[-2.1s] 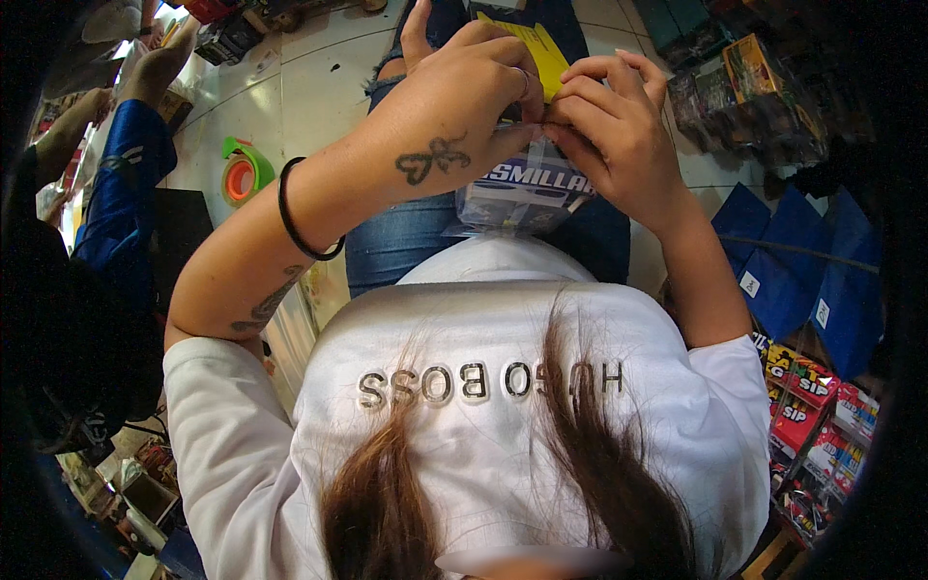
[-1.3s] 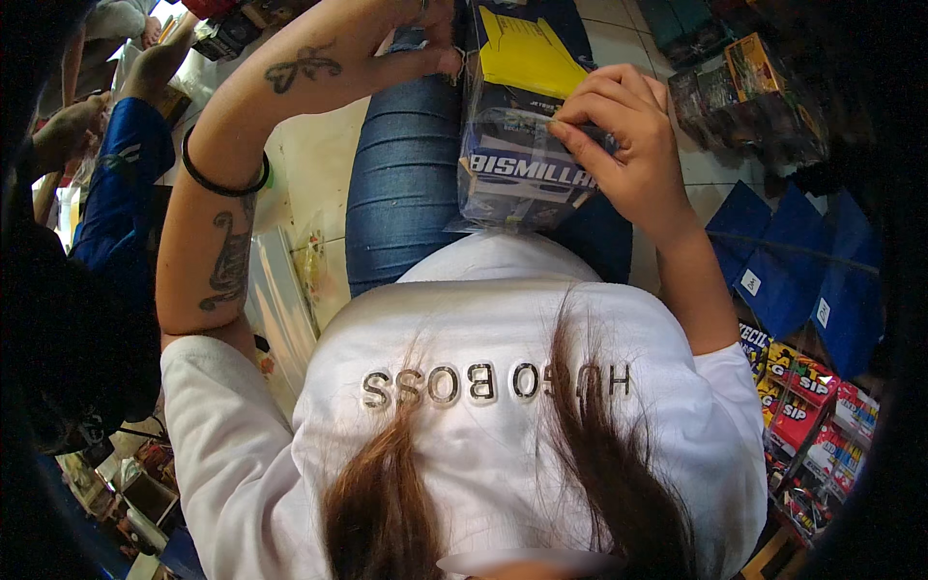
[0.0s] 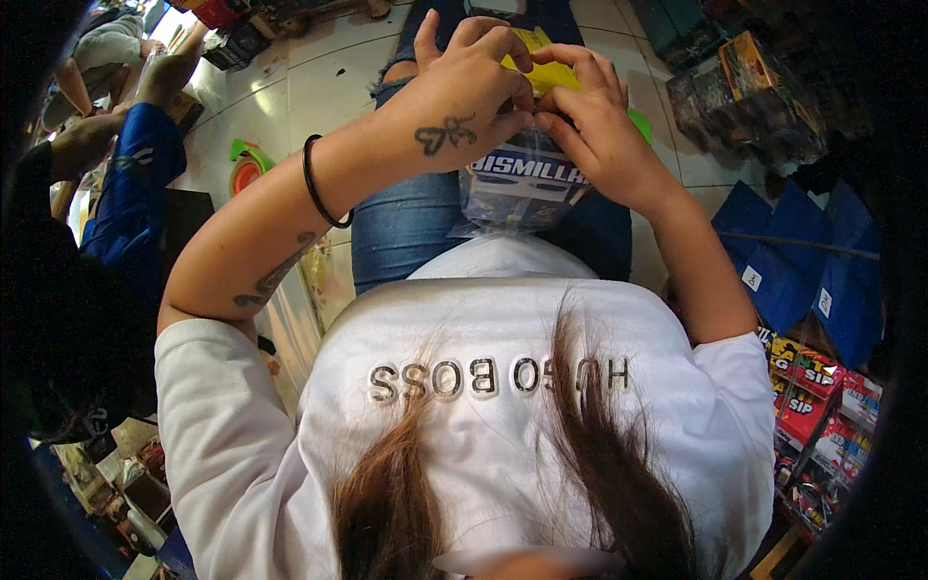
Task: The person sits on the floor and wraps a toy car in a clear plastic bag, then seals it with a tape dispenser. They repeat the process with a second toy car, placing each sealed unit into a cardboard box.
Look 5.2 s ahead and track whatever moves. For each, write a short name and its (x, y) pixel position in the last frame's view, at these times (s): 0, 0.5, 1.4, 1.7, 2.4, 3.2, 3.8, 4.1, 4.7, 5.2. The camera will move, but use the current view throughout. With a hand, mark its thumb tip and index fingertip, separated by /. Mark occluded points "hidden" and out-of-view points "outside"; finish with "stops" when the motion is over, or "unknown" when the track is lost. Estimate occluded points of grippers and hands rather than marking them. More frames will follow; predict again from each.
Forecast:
plastic-wrapped blue and yellow toy bus: (522, 145) (525, 139) (564, 56) (569, 18) (541, 16) (539, 26) (541, 19) (544, 30) (547, 29) (549, 73)
green and orange tape dispenser: (638, 128) hidden hidden (633, 158) (656, 21) (656, 16) (661, 120) (649, 187) (688, 178) (656, 174)
left hand: (520, 116)/(519, 101) (518, 122)/(515, 112) (569, 130)/(589, 64) (601, 99)/(625, 48) (600, 87)/(615, 56) (589, 98)/(612, 63) (579, 80)/(596, 62) (563, 76)/(589, 55) (560, 103)/(610, 90) (506, 70)/(601, 28)
right hand: (541, 126)/(548, 115) (560, 136)/(573, 124) (646, 39)/(592, 28) (622, 136)/(645, 120) (692, 23)/outside outside (683, 143)/(686, 85) (659, 229)/(672, 167) (696, 196)/(703, 160) (615, 123)/(600, 109)

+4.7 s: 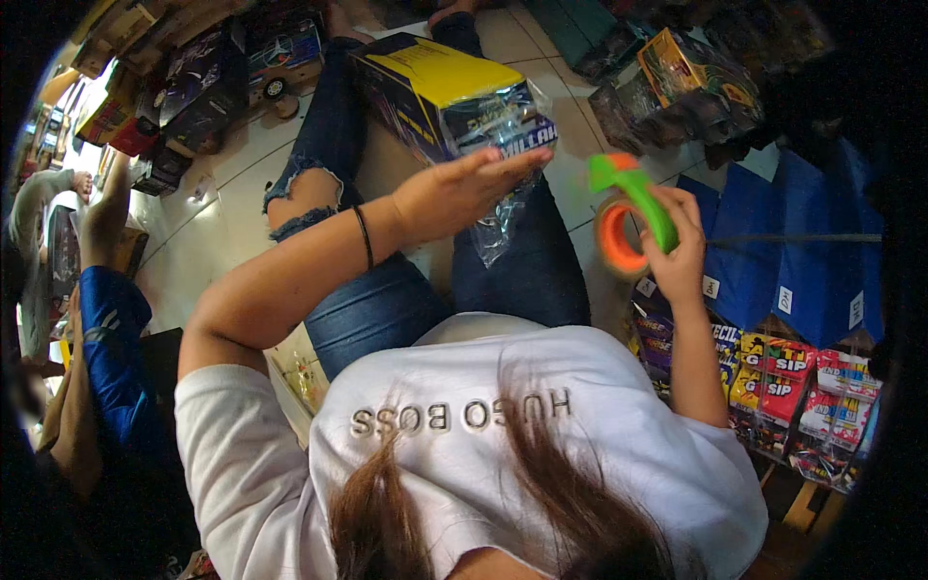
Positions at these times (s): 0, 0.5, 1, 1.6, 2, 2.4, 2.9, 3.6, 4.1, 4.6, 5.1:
plastic-wrapped blue and yellow toy bus: (457, 109) (464, 151) (493, 99) (409, 73) (403, 85) (391, 83) (376, 83) (376, 81) (345, 81) (720, 99) (724, 76)
green and orange tape dispenser: (628, 217) (593, 210) stops
left hand: (486, 186)/(534, 161) (424, 168)/(514, 93) (470, 153)/(467, 5) (393, 125)/(347, 6) (378, 137)/(329, 19) (367, 131)/(296, 18) (360, 133)/(285, 28) (358, 134)/(302, 60) (344, 139)/(335, 114) (372, 71)/(360, 17) (320, 149)/(301, 118)
right hand: (639, 234)/(641, 197) (544, 172)/(526, 157) (628, 44)/(568, 34) (515, 107)/(519, 84) (474, 172)/(476, 119) (475, 187)/(462, 129) (483, 162)/(460, 121) (513, 115)/(469, 91) (404, 169)/(430, 83) (790, 119)/(763, 93) (776, 76)/(764, 98)

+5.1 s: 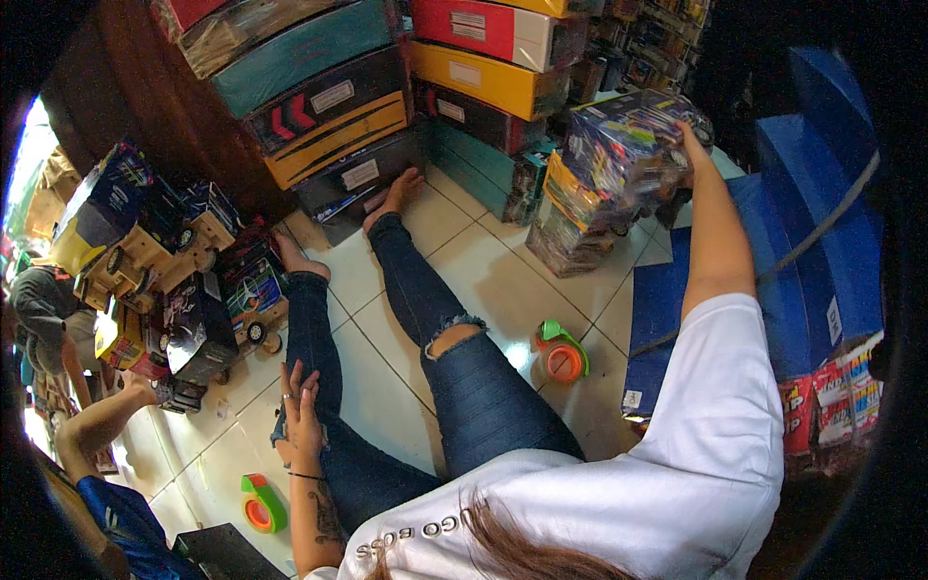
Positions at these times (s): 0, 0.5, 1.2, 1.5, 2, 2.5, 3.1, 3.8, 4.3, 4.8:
plastic-wrapped blue and yellow toy bus: (631, 145) (636, 138) (630, 148) (627, 154) (616, 172) stops
blue and yellow wooden toy bus: (102, 206) (102, 206) (102, 206) (105, 210) (145, 264) (366, 335) (389, 375) stops
clear plastic bag: hidden hidden hidden hidden hidden hidden hidden (334, 574) outside outside
left hand: (305, 390)/(283, 362) (324, 391)/(290, 361) (342, 383)/(299, 355) (333, 388)/(295, 358) (204, 373)/(221, 321) (298, 346)/(311, 307) (329, 449)/(299, 435) (349, 573)/(350, 579) outside outside
right hand: (674, 105)/(677, 133) (690, 110)/(683, 116) (119, 114)/(153, 94) (137, 104)/(147, 114) (305, 124)/(273, 127) (382, 287)/(372, 282) (485, 262)/(466, 257) (511, 267)/(497, 248) (514, 284)/(493, 274) (468, 490)/(461, 474)

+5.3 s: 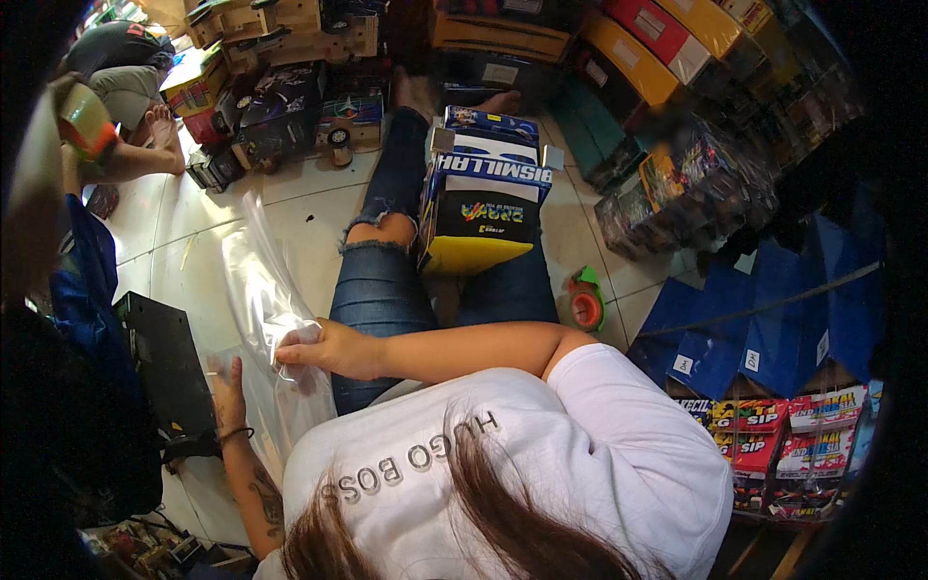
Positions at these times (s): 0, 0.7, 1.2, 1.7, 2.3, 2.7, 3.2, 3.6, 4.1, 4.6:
clear plastic bag: (276, 312) (304, 260) (337, 294) (324, 306) (305, 298) (276, 329) (259, 319) (149, 402) (203, 380) (276, 345)
left hand: (222, 362)/(235, 347) (248, 355)/(252, 351) (313, 332)/(304, 337) (279, 361)/(275, 387) (209, 397)/(198, 400) (273, 356)/(282, 353) (193, 339)/(227, 343) unknown
right hand: (279, 356)/(279, 368) (326, 238)/(351, 240) (360, 270)/(355, 270) (272, 363)/(276, 351) (346, 283)/(342, 274) (325, 400)/(307, 379) (308, 298)/(304, 289) (271, 259)/(236, 279) (331, 221)/(294, 244) (353, 255)/(341, 261)

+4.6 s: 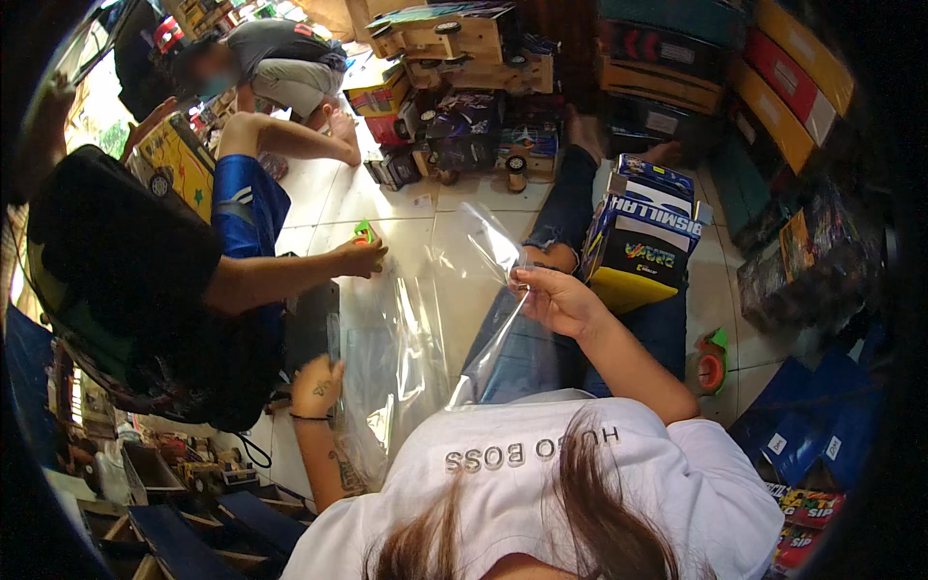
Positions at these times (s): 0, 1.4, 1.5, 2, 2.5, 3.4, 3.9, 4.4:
clear plastic bag: (428, 333) (437, 295) (448, 294) (646, 116) (656, 72) (637, 158) (715, 278) (707, 199)
left hand: (339, 364)/(328, 371) (407, 298)/(371, 252) (407, 251)/(387, 224) (590, 81)/(580, 75) (593, 109)/(596, 102) (584, 220)/(575, 212) (564, 237)/(564, 238) (564, 236)/(560, 238)
right hand: (521, 272)/(510, 274) (445, 288)/(452, 279) (491, 252)/(505, 257) (702, 158)/(705, 144) (685, 176)/(682, 168) (702, 247)/(705, 242) (669, 277)/(674, 276) (631, 267)/(637, 266)

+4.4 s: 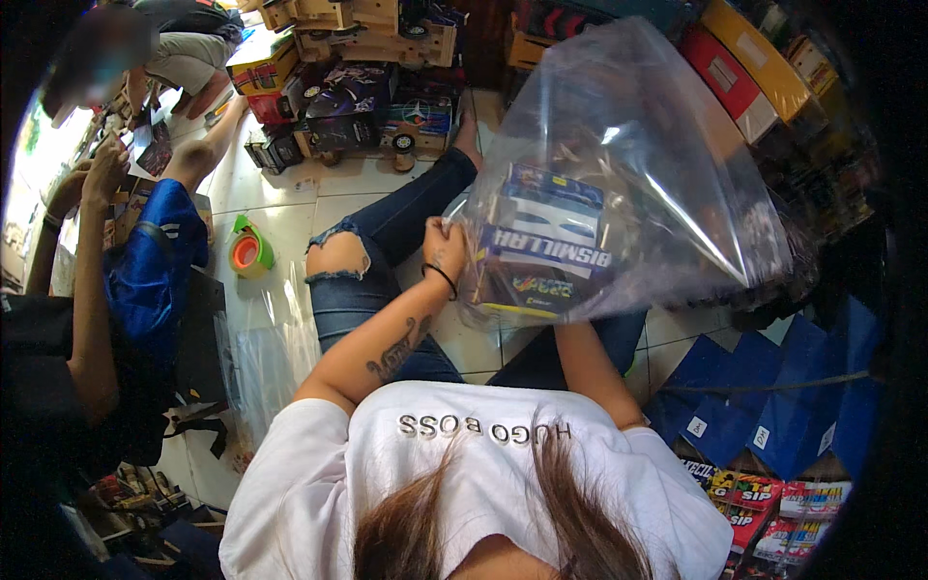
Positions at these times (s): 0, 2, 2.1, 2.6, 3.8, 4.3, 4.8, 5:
blue and yellow wooden toy bus: (544, 244) (464, 201) (467, 200) (486, 267) (476, 269) (477, 289) (477, 289) (545, 245)
clear plastic bag: (616, 181) (464, 137) (475, 136) (474, 229) (497, 211) (500, 231) (471, 227) (502, 181)
left hand: (455, 219)/(450, 220) (461, 274)/(452, 244) (471, 278)/(466, 253) (360, 191)/(312, 88) (485, 161)/(458, 150) (467, 189)/(453, 163) (250, 166)/(245, 172) (247, 170)/(249, 164)
right hand: (529, 249)/(536, 248) (469, 209)/(507, 204) (464, 220)/(500, 211) (597, 306)/(634, 271) (564, 297)/(577, 210) (706, 242)/(639, 210) (709, 207)/(692, 215) (768, 83)/(746, 85)

